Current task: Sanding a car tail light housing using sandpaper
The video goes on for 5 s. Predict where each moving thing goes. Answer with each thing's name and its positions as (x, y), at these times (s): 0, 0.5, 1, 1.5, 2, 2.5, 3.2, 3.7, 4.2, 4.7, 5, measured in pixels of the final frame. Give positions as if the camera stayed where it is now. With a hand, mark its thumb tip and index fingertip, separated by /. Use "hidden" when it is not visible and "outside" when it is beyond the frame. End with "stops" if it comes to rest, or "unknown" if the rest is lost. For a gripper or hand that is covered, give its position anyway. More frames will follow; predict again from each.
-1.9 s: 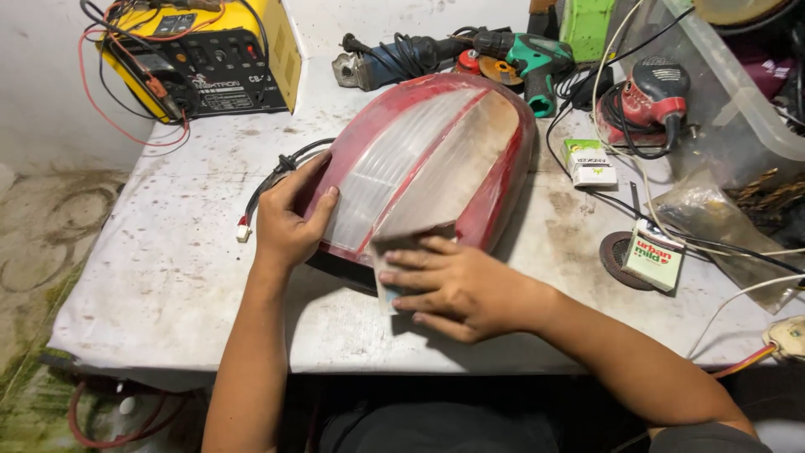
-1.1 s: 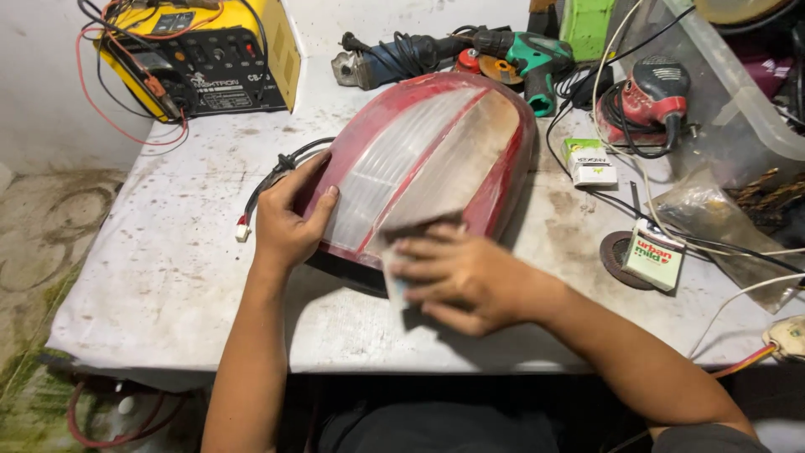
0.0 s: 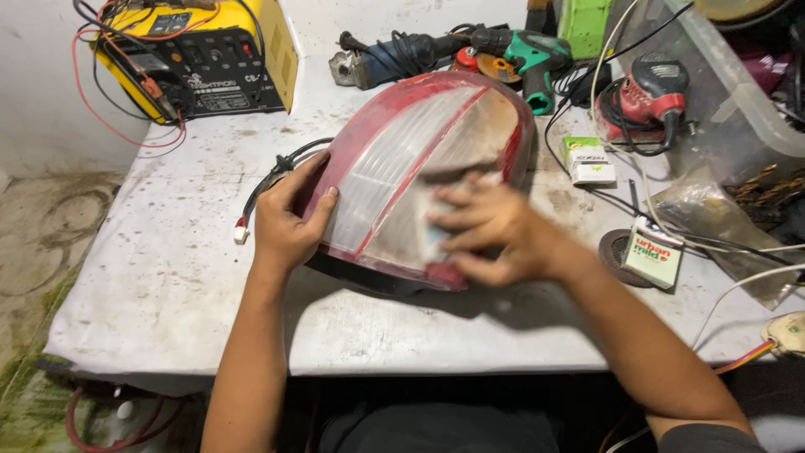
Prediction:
red and clear car tail light housing: (415, 177) (416, 176) (417, 176) (419, 178) (414, 170) (414, 189) (407, 178) (407, 182) (390, 188) (387, 182) (390, 207)
folded sandpaper sheet: (450, 208) (407, 257) (413, 250) (453, 211) (429, 227) (428, 208) (516, 125) (531, 119) (518, 112) (505, 119) (495, 132)
left hand: (335, 191)/(327, 153) (337, 190)/(327, 153) (335, 190)/(328, 153) (336, 192)/(329, 154) (330, 167)/(315, 132) (318, 156)/(318, 138) (305, 146)/(305, 138) (298, 142)/(300, 140) (311, 188)/(304, 182) (330, 182)/(310, 160) (323, 236)/(305, 195)
right hand: (447, 264)/(444, 256) (416, 312)/(409, 305) (421, 301)/(416, 296) (450, 259)/(448, 254) (434, 274)/(421, 263) (441, 263)/(407, 241) (502, 168)/(487, 139) (506, 166)/(495, 129) (493, 144)/(488, 112) (482, 156)/(476, 123) (484, 163)/(474, 133)

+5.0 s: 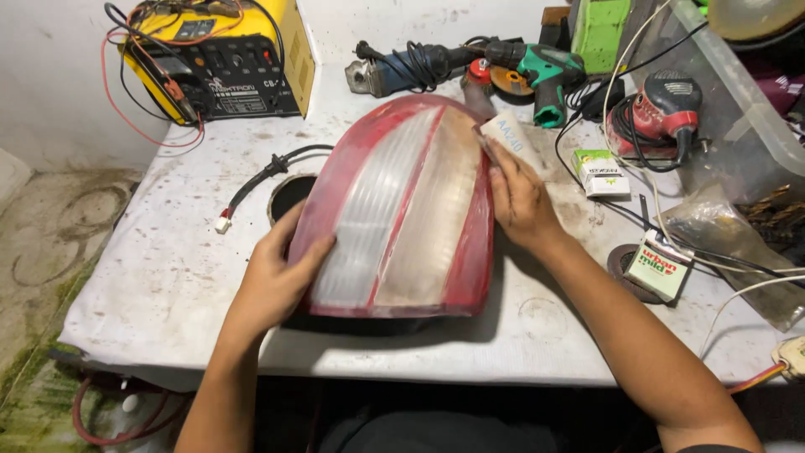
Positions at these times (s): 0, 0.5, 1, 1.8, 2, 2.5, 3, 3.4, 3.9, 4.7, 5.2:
red and clear car tail light housing: (400, 211) (383, 200) (379, 206) (375, 211) (376, 209) (379, 211) stops
folded sandpaper sheet: (507, 141) (480, 151) (486, 163) (495, 208) (488, 168) (490, 173) (495, 219) (500, 232) (496, 193) (500, 252) (489, 156)
left hand: (334, 237)/(318, 197) (338, 247)/(280, 189) (378, 213)/(353, 155) (405, 184)/(391, 131) stops
right hand: (495, 171)/(486, 141) (466, 194)/(447, 162) (420, 260)/(446, 173) (405, 250)/(443, 178) (400, 212)/(439, 144) (403, 220)/(441, 150) (406, 284)/(445, 192) (408, 306)/(446, 211) (410, 264)/(445, 177) (409, 315)/(448, 227) (396, 135)/(452, 130)

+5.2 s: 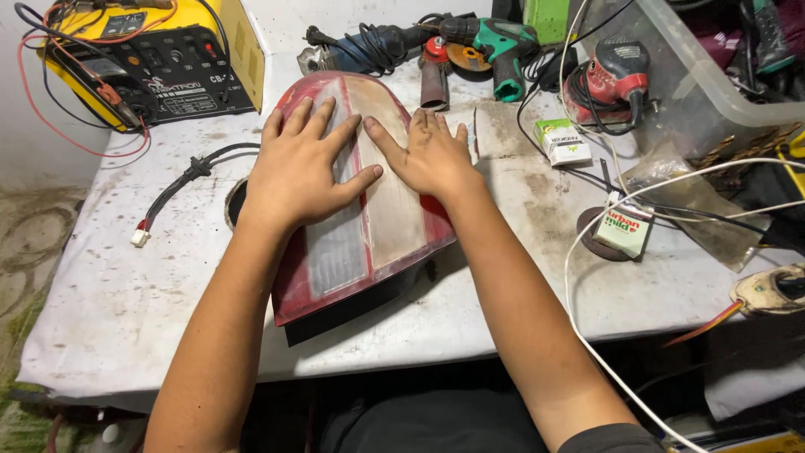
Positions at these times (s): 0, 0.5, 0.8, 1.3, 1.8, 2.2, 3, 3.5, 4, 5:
folded sandpaper sheet: (458, 136) (452, 134) (486, 220) (483, 227) (478, 217) (465, 167) (479, 220) (479, 224) (475, 210) (468, 168)
right hand: (361, 122)/(418, 113) (367, 112)/(409, 122) (409, 287)/(439, 206) (401, 300)/(433, 210) (394, 300)/(424, 202) (383, 220)/(416, 149) (388, 283)/(428, 199) (392, 299)/(426, 206) (384, 281)/(425, 193) (381, 232)/(422, 156)

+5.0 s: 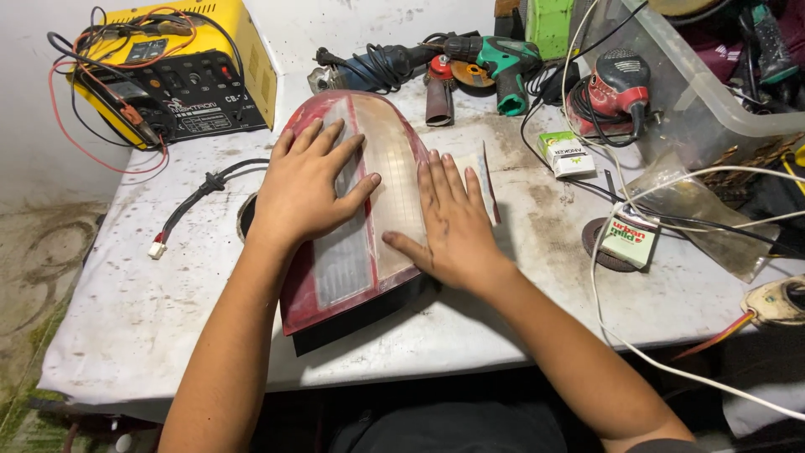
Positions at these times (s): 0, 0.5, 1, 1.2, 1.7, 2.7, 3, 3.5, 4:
folded sandpaper sheet: (468, 180) (464, 189) (459, 148) (466, 160) (475, 172) (480, 209) (470, 176) (482, 202) (477, 228)
right hand: (384, 243)/(423, 169) (376, 201)/(424, 159) (408, 195)/(406, 189) (428, 209)/(423, 162) (422, 272)/(423, 178) (428, 318)/(421, 220) (420, 276)/(421, 183) (409, 298)/(431, 206) (406, 330)/(428, 228)

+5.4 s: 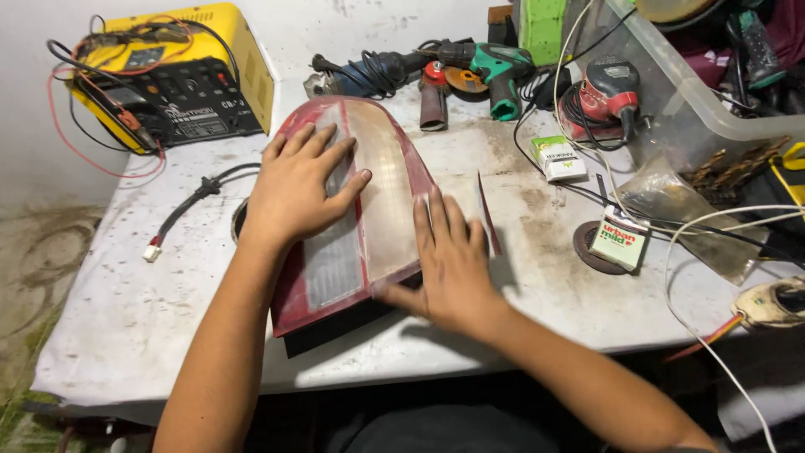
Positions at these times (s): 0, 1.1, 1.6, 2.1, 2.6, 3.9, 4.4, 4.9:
folded sandpaper sheet: (465, 211) (464, 198) (454, 153) (452, 153) (463, 188) (459, 185) (472, 225) (467, 208)
right hand: (371, 297)/(420, 202) (383, 300)/(418, 201) (374, 222)/(406, 143) (372, 216)/(406, 147) (386, 263)/(413, 181) (385, 252)/(411, 175) (393, 300)/(422, 213) (385, 295)/(419, 199)

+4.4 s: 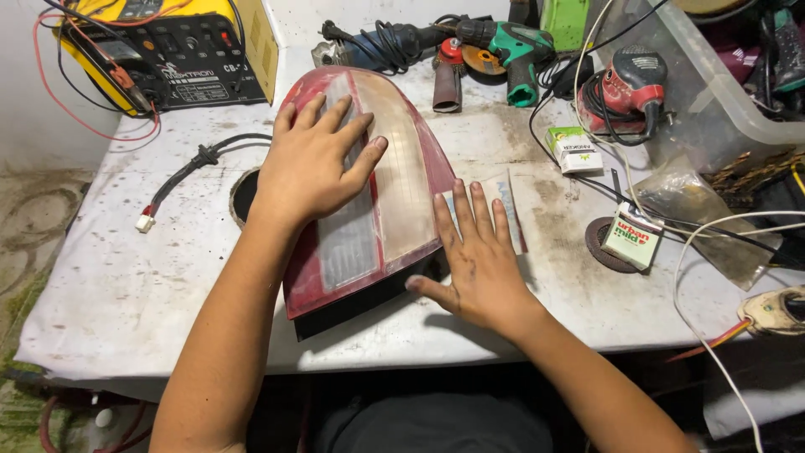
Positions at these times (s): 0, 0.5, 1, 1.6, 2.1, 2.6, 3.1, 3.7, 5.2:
folded sandpaper sheet: (491, 215) (487, 198) (479, 162) (483, 168) (485, 172) (492, 236) (491, 228) (484, 188) (500, 218)
right hand: (403, 289)/(438, 200) (395, 283)/(436, 185) (394, 243)/(428, 154) (395, 257)/(434, 160) (398, 248)/(433, 165) (411, 329)/(441, 226) (406, 323)/(438, 219) (401, 269)/(431, 177) (421, 306)/(445, 208)

